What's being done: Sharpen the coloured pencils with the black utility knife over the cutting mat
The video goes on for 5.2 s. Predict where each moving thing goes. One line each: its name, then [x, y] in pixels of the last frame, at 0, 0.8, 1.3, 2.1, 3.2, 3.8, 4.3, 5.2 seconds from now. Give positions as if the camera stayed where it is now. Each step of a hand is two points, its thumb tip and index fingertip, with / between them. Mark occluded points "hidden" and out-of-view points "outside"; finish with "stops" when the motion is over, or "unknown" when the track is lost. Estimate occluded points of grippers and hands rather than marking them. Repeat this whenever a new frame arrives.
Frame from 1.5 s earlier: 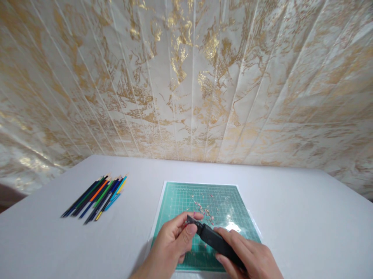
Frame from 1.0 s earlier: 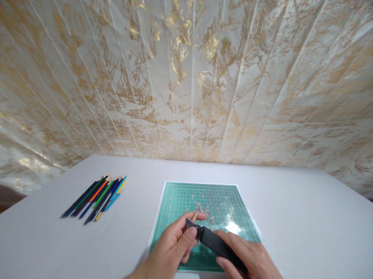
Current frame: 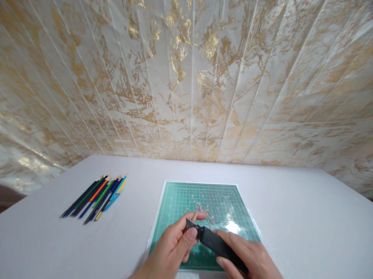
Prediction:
pink coloured pencil: [189, 226] [184, 228] [184, 224] [187, 223] [175, 229] [187, 222] stops
left hand: [195, 226]/[204, 218] [197, 223]/[197, 235] [194, 220]/[199, 222] [196, 221]/[205, 218] [197, 220]/[188, 236] [195, 222]/[202, 209] [198, 224]/[203, 213] [198, 223]/[203, 212]

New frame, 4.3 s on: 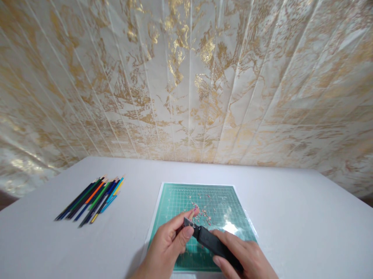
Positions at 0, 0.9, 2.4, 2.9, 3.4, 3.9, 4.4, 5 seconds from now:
black utility knife: [211, 243] [211, 243] hidden hidden [209, 230] [211, 226] [223, 223] [224, 213]
pink coloured pencil: [184, 224] [184, 226] [177, 216] [175, 219] [178, 221] [179, 219] [179, 211] [182, 219]
left hand: [195, 225]/[200, 214] [195, 224]/[201, 213] [183, 224]/[188, 201] [183, 215]/[186, 217] [187, 217]/[193, 219] [185, 218]/[195, 211] [179, 223]/[191, 205] [190, 214]/[194, 220]

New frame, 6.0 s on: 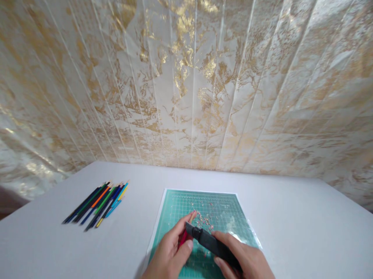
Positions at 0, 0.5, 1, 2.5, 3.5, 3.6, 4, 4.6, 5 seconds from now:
pink coloured pencil: [184, 238] [186, 235] [184, 236] [177, 239] stops
left hand: [192, 235]/[193, 215] [193, 232]/[200, 218] [193, 233]/[200, 231] [195, 232]/[194, 245] [194, 227]/[192, 243] [194, 227]/[191, 244] [194, 227]/[184, 244] [196, 229]/[198, 240] [196, 228]/[187, 245]
right hand: [217, 258]/[209, 239] [219, 255]/[211, 236] [223, 259]/[212, 236] [220, 260]/[210, 234] stops

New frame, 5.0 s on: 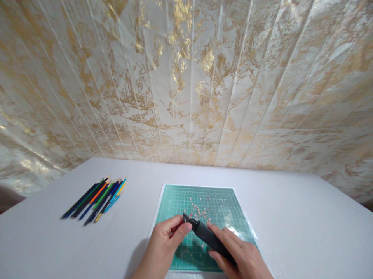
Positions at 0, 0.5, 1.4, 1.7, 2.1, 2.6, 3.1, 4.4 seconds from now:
pink coloured pencil: [175, 232] [181, 224] stops
left hand: [193, 221]/[185, 237] [191, 222]/[189, 233] [191, 223]/[189, 234] [192, 223]/[191, 234] [191, 220]/[188, 231] [190, 221]/[188, 234] [191, 222]/[189, 235] [190, 220]/[187, 239]

